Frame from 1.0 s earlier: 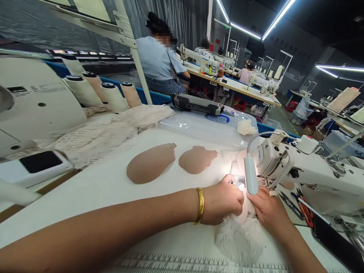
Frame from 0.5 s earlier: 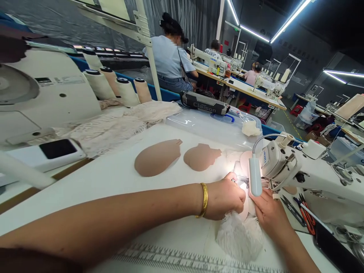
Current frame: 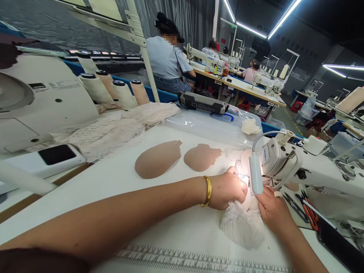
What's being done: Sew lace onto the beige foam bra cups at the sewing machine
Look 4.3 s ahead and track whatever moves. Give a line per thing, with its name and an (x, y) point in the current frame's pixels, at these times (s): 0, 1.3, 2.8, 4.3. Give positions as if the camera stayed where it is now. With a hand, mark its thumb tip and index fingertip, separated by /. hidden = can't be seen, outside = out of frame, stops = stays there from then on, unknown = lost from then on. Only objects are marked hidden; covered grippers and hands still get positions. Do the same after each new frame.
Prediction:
beige bra cup with white lace: (243, 214) (244, 200) (246, 192) (246, 190)
left hand: (225, 198)/(233, 207) (223, 188)/(236, 194) (225, 192)/(236, 198) (232, 190)/(239, 195)
right hand: (262, 197)/(250, 194) (264, 193)/(259, 187) (262, 198)/(253, 200) (265, 191)/(263, 189)

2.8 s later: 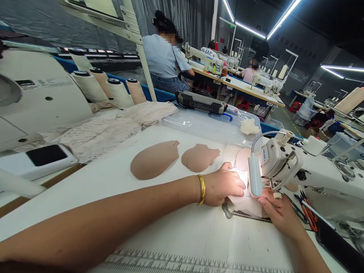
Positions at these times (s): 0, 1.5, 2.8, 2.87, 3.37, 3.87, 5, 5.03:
beige bra cup with white lace: (245, 193) (245, 191) (244, 185) (243, 185) (241, 166) (239, 158) hidden hidden
left hand: (223, 193)/(235, 200) (230, 192)/(238, 196) (238, 204)/(232, 205) (239, 203)/(232, 204) (243, 190)/(240, 190) (222, 168)/(232, 172) unknown
right hand: (261, 200)/(252, 201) (264, 193)/(262, 190) (253, 206)/(247, 209) (254, 205)/(247, 206) (255, 196)/(250, 194) stops

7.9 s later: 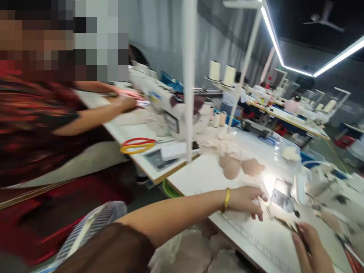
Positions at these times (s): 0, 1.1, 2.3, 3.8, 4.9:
black thread snips: (300, 237) (334, 261) stops
white lace piece: hidden (263, 214) (260, 204) hidden (256, 180)
beige foam bra cup: hidden hidden hidden (269, 227) (273, 206)
left hand: (263, 220)/(267, 209) (259, 235)/(258, 214) (258, 201)/(256, 197) (281, 232)/(283, 219) (269, 205)/(266, 208)
right hand: (288, 233)/(287, 225) (290, 220)/(280, 207) (292, 201)/(284, 211) (291, 223)/(291, 224) (288, 219)/(277, 215)

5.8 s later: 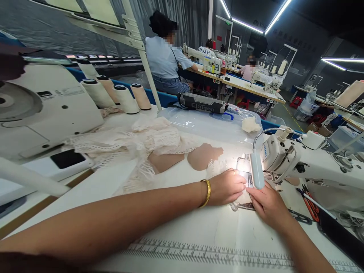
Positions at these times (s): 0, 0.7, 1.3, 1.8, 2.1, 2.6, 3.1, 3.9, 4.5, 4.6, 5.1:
white lace piece: (221, 166) (227, 162) (234, 190) (206, 207) (204, 204) (209, 210) (210, 209) (244, 239) (246, 217) (246, 217) (247, 211)
beige foam bra cup: (242, 195) (244, 195) (240, 195) (227, 221) (229, 222) (235, 221) (237, 221) (262, 249) (253, 204) (253, 203) (253, 199)
left hand: (242, 192)/(237, 194) (246, 186)/(244, 188) (233, 194)/(242, 193) (212, 194)/(215, 195) (216, 204)/(219, 198) (218, 205)/(222, 201) (225, 206)/(229, 199) (234, 270)/(235, 264) (225, 203)/(231, 213) (226, 203)/(233, 212) (231, 202)/(234, 210)
right hand: (254, 196)/(245, 193) (258, 192)/(251, 189) (248, 192)/(248, 186) (237, 239)/(250, 207) (243, 237)/(255, 209) (244, 226)/(258, 197) (244, 227)/(258, 198) (252, 228)/(254, 204) (263, 195)/(249, 195) (263, 194)/(249, 194) (265, 195)/(252, 192)

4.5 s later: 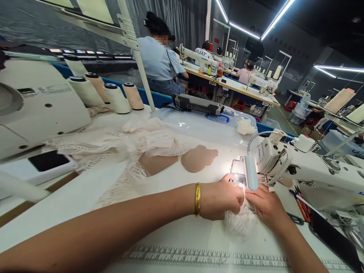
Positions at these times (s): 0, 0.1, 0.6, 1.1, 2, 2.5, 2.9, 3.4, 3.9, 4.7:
white lace piece: (240, 220) (240, 219) (241, 214) (240, 208) (238, 219) (237, 220) (239, 207) (246, 203) (246, 199) (240, 175)
beige foam bra cup: (247, 206) (247, 206) (247, 201) (246, 196) (244, 200) (244, 197) (243, 193) (246, 192) (247, 190) (247, 196)
left hand: (219, 206)/(225, 216) (220, 206)/(226, 215) (225, 205)/(228, 213) (226, 199)/(226, 204) (225, 195)/(228, 205) (226, 194)/(226, 202) (233, 188)/(230, 195) unknown
right hand: (257, 197)/(243, 198) (257, 197)/(244, 196) (259, 197)/(246, 195) (260, 196)/(245, 192) (253, 243)/(250, 241) (248, 216)/(241, 218) (251, 208)/(244, 207) (256, 196)/(255, 192) (258, 193)/(256, 188) (260, 196)/(250, 191)

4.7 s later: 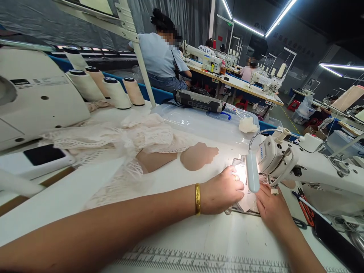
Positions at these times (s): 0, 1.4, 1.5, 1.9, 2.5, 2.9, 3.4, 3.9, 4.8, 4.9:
white lace piece: (241, 174) (241, 172) (240, 172) (240, 171) (239, 165) (227, 168) stops
beige foam bra cup: (248, 197) (249, 196) (249, 196) (247, 193) (243, 171) stops
white lace piece: (119, 185) (119, 185) (119, 185) (119, 185) (119, 185) (119, 185) (145, 214) (161, 269) (208, 235) (201, 248)
beige foam bra cup: hidden hidden hidden hidden hidden hidden hidden hidden (207, 184) (213, 225)
left hand: (229, 194)/(232, 199) (243, 190)/(244, 193) (243, 191)/(243, 195) (239, 195)/(237, 200) (236, 185)/(236, 191) (223, 214)/(221, 214) (129, 215)/(135, 218) (192, 222)/(186, 232) (203, 175)/(200, 178) (205, 203)/(201, 195)
right hand: (262, 197)/(251, 191) (261, 191)/(257, 185) (261, 191)/(258, 186) (259, 199)/(251, 199) (255, 196)/(248, 195) (255, 200)/(248, 193) unknown

